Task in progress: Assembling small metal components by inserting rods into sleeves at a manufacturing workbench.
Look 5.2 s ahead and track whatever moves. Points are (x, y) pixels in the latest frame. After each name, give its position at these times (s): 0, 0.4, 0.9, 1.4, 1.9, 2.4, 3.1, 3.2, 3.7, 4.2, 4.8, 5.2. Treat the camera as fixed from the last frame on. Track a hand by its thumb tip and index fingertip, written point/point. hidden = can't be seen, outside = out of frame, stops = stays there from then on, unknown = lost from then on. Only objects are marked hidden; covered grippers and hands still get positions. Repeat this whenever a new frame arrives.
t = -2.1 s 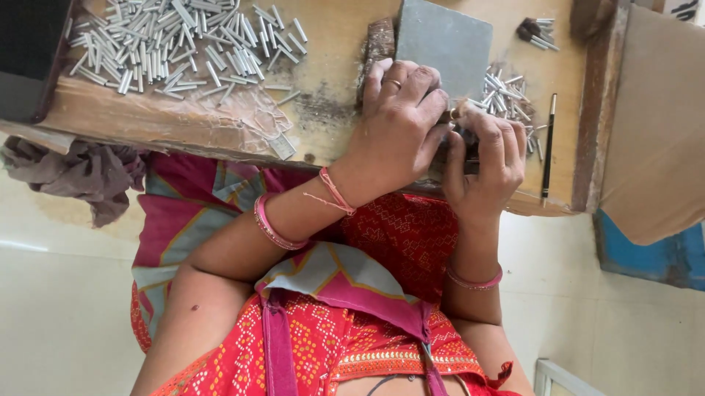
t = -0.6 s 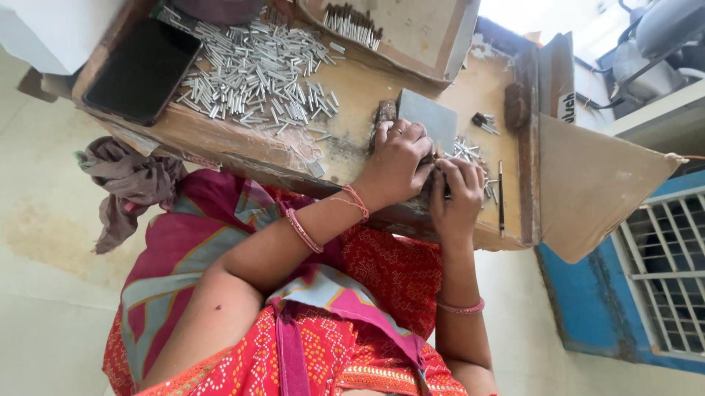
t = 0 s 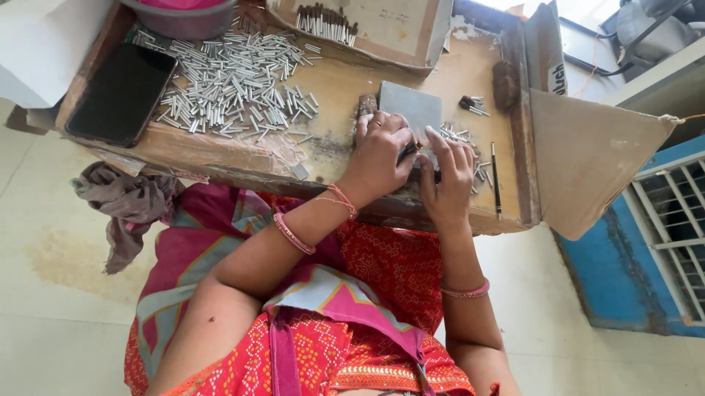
tuft of brown bristles: hidden hidden (423, 145) (436, 192) (430, 212) (426, 215) (428, 215) (429, 213) (439, 234) (428, 232) (370, 162) (372, 164)
left hand: (415, 157)/(412, 140) (414, 158)/(411, 141) (415, 158)/(413, 142) (434, 203)/(434, 181) (426, 213)/(423, 208) (416, 213)/(410, 211) (422, 214)/(418, 211) (420, 212)/(416, 211) (423, 237)/(426, 228) (419, 238)/(424, 229) (360, 162)/(357, 156) (363, 166)/(362, 160)
right hand: (426, 156)/(427, 132) (425, 158)/(423, 136) (429, 142)/(432, 145) (457, 186)/(454, 187) (449, 208)/(447, 206) (467, 213)/(462, 217) (445, 221)/(441, 219) (442, 235)/(439, 232) (451, 239)/(464, 214) (430, 233)/(436, 230) (406, 187)/(410, 183) (403, 183)/(406, 178)

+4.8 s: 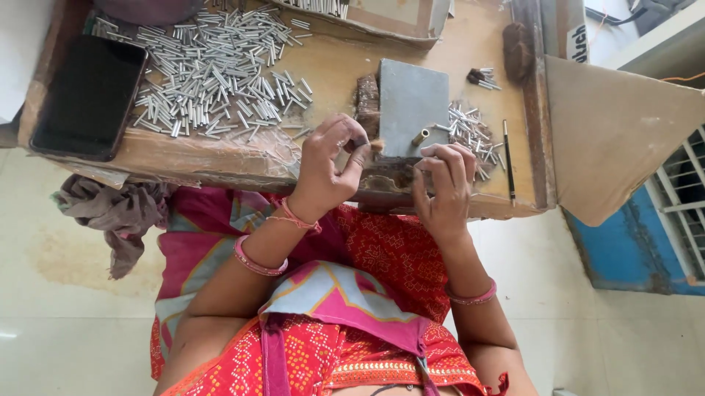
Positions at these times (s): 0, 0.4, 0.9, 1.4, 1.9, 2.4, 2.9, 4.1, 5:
tuft of brown bristles: (374, 145) (377, 148) (378, 148) (385, 139) (393, 152) (427, 212) (424, 208) (464, 173) (468, 163)
left hand: (363, 146)/(360, 140) (367, 150)/(366, 145) (372, 153)/(370, 147) (375, 149)/(376, 142) (382, 156)/(379, 154) (419, 220)/(418, 213) (408, 201)/(408, 194) (298, 106)/(302, 94) (303, 111)/(308, 99)
right hand: (416, 169)/(420, 166) (412, 164)/(415, 159) (410, 162)/(413, 157) (411, 155)/(415, 150) (410, 183)/(444, 151) (419, 222)/(435, 208) (434, 208)/(440, 204) (475, 168)/(476, 165) (474, 157)/(477, 159)

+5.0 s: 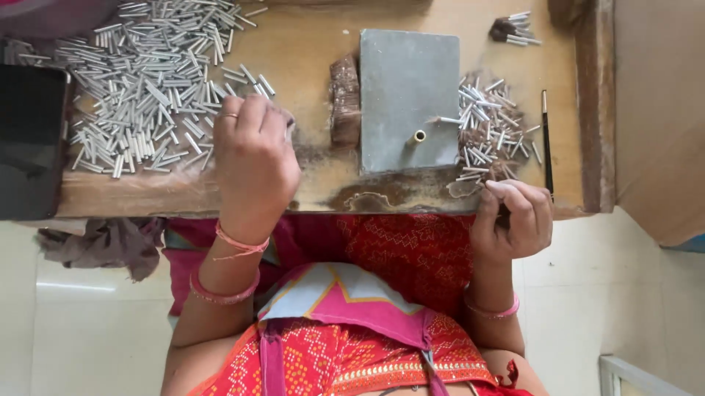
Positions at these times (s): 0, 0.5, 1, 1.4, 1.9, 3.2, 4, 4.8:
tuft of brown bristles: (483, 185) (427, 212) (429, 214) (430, 216) (432, 219) (436, 234) (444, 254) (446, 262)
small silver metal sleeve: hidden hidden hidden (424, 238) (425, 222) (429, 232) (436, 252) (440, 260)
left hand: (279, 134)/(284, 119) (360, 173)/(375, 172) (417, 227)/(428, 220) (414, 242)/(430, 230) (419, 223)/(411, 218) (421, 225)/(412, 232) (432, 250)/(420, 249) (438, 261)/(425, 255)
right hand: (490, 179)/(494, 180) (443, 201)/(444, 199) (441, 211)/(435, 208) (435, 229)/(430, 217) (447, 221)/(446, 219) (435, 239)/(449, 226) (436, 261)/(452, 250) (444, 261)/(456, 260)

